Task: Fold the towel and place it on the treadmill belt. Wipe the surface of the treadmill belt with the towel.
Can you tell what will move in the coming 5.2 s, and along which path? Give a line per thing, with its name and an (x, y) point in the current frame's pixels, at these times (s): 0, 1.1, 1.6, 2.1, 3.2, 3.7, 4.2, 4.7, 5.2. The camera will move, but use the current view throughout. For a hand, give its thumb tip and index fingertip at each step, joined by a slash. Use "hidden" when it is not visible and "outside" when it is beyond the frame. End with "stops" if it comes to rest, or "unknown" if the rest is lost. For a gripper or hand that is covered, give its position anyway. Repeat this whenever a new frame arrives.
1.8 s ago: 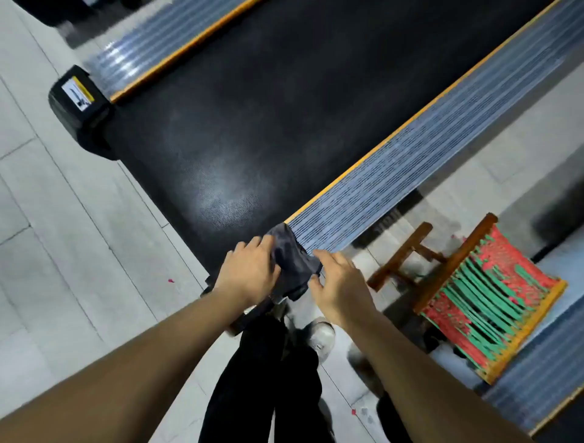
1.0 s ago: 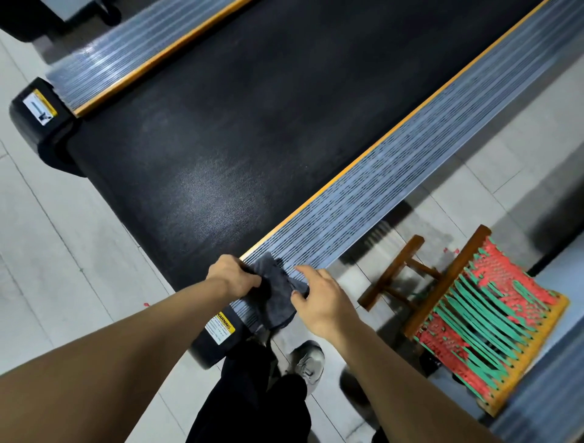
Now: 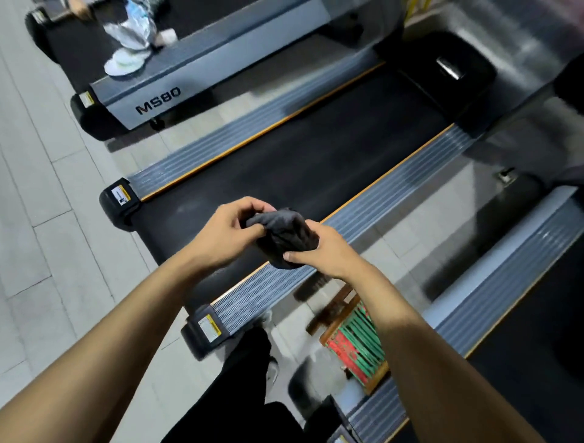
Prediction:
dark gray towel: (285, 235) (293, 133) (275, 150) (330, 164) (407, 110) (403, 106) (402, 95) (399, 91) (381, 81)
left hand: (264, 231)/(275, 217) (261, 143)/(255, 130) (257, 161)/(253, 155) (318, 170)/(317, 164) (396, 107)/(398, 101) (389, 112)/(387, 101) (386, 110)/(382, 99) (375, 108)/(373, 96) (374, 109)/(372, 98)
right hand: (285, 258)/(292, 239) (319, 130)/(310, 109) (290, 147)/(287, 132) (338, 162)/(336, 154) (414, 109)/(416, 104) (401, 115)/(402, 103) (400, 103)/(402, 92) (398, 98)/(397, 89) (377, 89)/(374, 82)

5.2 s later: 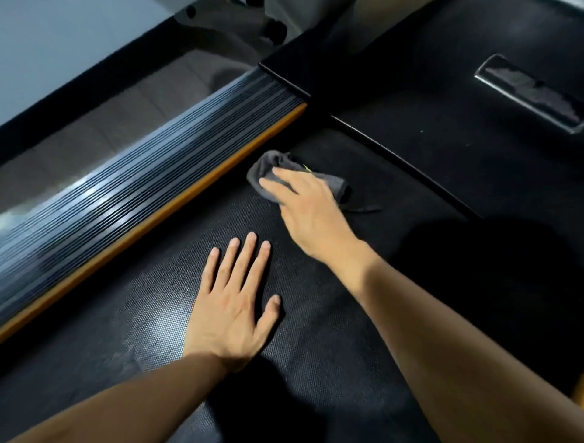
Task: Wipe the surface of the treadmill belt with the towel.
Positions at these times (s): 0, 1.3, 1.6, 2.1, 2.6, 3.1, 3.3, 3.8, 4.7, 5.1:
dark gray towel: (292, 178) (339, 140) (285, 178) (324, 212) (343, 207) (516, 285) (315, 238) (505, 288) (304, 272) (520, 307)
right hand: (285, 208)/(269, 183) (340, 159)/(332, 127) (295, 203)/(275, 176) (336, 239)/(319, 206) (337, 236)/(332, 197) (483, 308)/(506, 280) (305, 267)/(305, 230) (471, 308)/(496, 282) (298, 304)/(292, 262) (501, 334)/(519, 298)

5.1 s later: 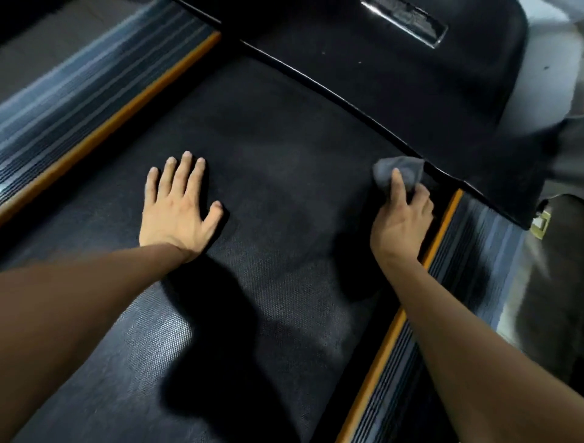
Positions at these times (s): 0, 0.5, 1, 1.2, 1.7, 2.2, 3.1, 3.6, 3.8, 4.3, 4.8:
dark gray towel: (399, 178) (357, 177) (200, 93) (108, 195) (179, 158) (250, 126) (265, 178) (238, 264) (334, 175) (311, 218) (359, 193)
left hand: (217, 202)/(196, 162) (190, 277)/(165, 238) (192, 280)/(166, 239) (193, 282)/(167, 247) (191, 282)/(164, 241) (190, 281)/(165, 242) (188, 279)/(163, 239) (188, 279)/(164, 239) (189, 278)/(165, 238) (194, 278)/(166, 240) (229, 352)/(198, 309)
right hand: (389, 202)/(398, 172) (356, 203)/(353, 179) (209, 120)/(194, 90) (133, 218)/(100, 199) (198, 183)/(172, 159) (260, 154)/(245, 124) (273, 198)/(266, 178) (250, 290)/(225, 277) (343, 197)/(331, 168) (327, 244)/(308, 213) (363, 216)/(357, 181)

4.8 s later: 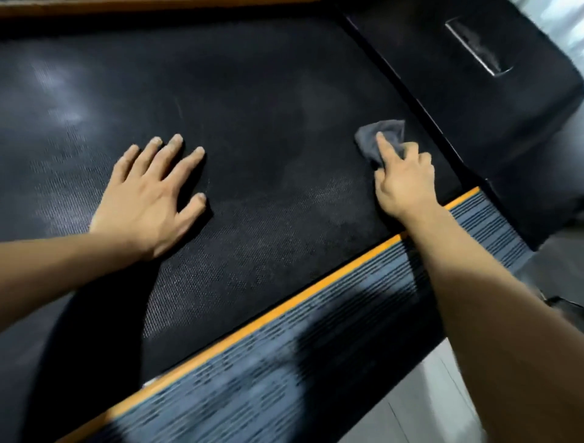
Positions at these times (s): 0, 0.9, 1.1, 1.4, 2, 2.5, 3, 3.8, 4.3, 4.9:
dark gray towel: (383, 144) (292, 201) (356, 166) (305, 143) (236, 39) (143, 27) (114, 57) (242, 66) (148, 111) (142, 154)
left hand: (202, 196)/(196, 151) (202, 198)/(197, 153) (192, 195)/(196, 153) (72, 138)/(79, 100) (70, 126)/(70, 81) (69, 127)/(70, 84) (71, 129)/(72, 87) (59, 120)/(55, 79) (59, 121)/(59, 83) (55, 121)/(47, 85)
right hand: (378, 167)/(386, 134) (301, 233)/(284, 193) (354, 190)/(351, 156) (305, 172)/(306, 141) (236, 64)/(241, 35) (160, 52)/(144, 21) (144, 93)/(121, 57) (242, 96)/(245, 63) (174, 152)/(158, 111) (171, 188)/(147, 146)

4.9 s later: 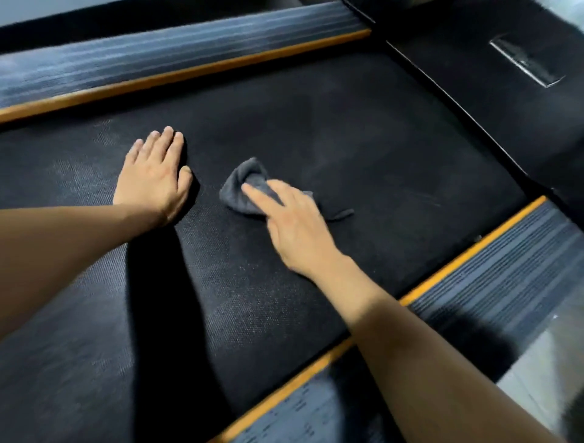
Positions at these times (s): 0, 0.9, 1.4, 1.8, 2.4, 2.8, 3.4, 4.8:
dark gray towel: (253, 190) (416, 179) (321, 224) (355, 228) (405, 217) (249, 275) (211, 127) (238, 119)
left hand: (184, 169)/(172, 139) (214, 270)/(195, 228) (213, 270)/(195, 229) (213, 269)/(194, 228) (212, 270)/(197, 230) (189, 273)/(185, 227) (94, 218)/(92, 177) (79, 210)/(57, 176)
right hand: (274, 216)/(256, 183) (413, 205)/(420, 174) (347, 259)/(328, 222) (347, 267)/(349, 223) (397, 245)/(406, 211) (258, 316)/(248, 269) (211, 149)/(211, 120) (240, 141)/(240, 114)

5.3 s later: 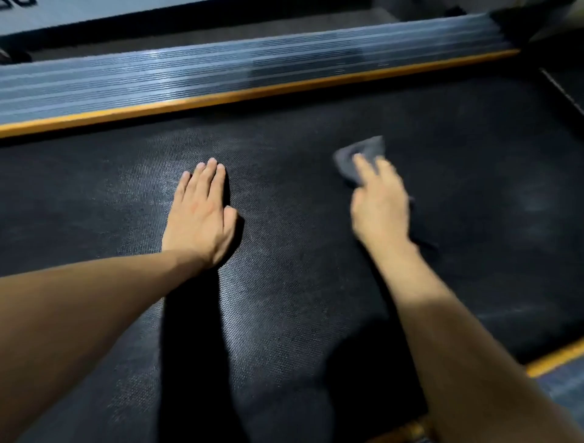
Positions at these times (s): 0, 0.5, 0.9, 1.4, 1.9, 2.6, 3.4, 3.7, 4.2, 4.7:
dark gray towel: (362, 162) (288, 205) (296, 233) (419, 247) (337, 317) (342, 316) (304, 328) (367, 284) (257, 288) (231, 283)
left hand: (227, 204)/(217, 167) (226, 205)/(217, 167) (225, 206)/(216, 169) (229, 202)/(215, 171) (270, 349)/(265, 296) (274, 349)/(268, 296) (243, 373)/(235, 315) (210, 378)/(214, 321) (204, 371)/(195, 315) (160, 339)/(165, 301)
right hand: (362, 192)/(360, 160) (308, 237)/(296, 200) (301, 273)/(297, 231) (412, 277)/(421, 236) (358, 365)/(340, 307) (371, 357)/(343, 308) (310, 380)/(301, 321) (356, 316)/(364, 269) (270, 324)/(255, 279) (244, 322)/(224, 279)

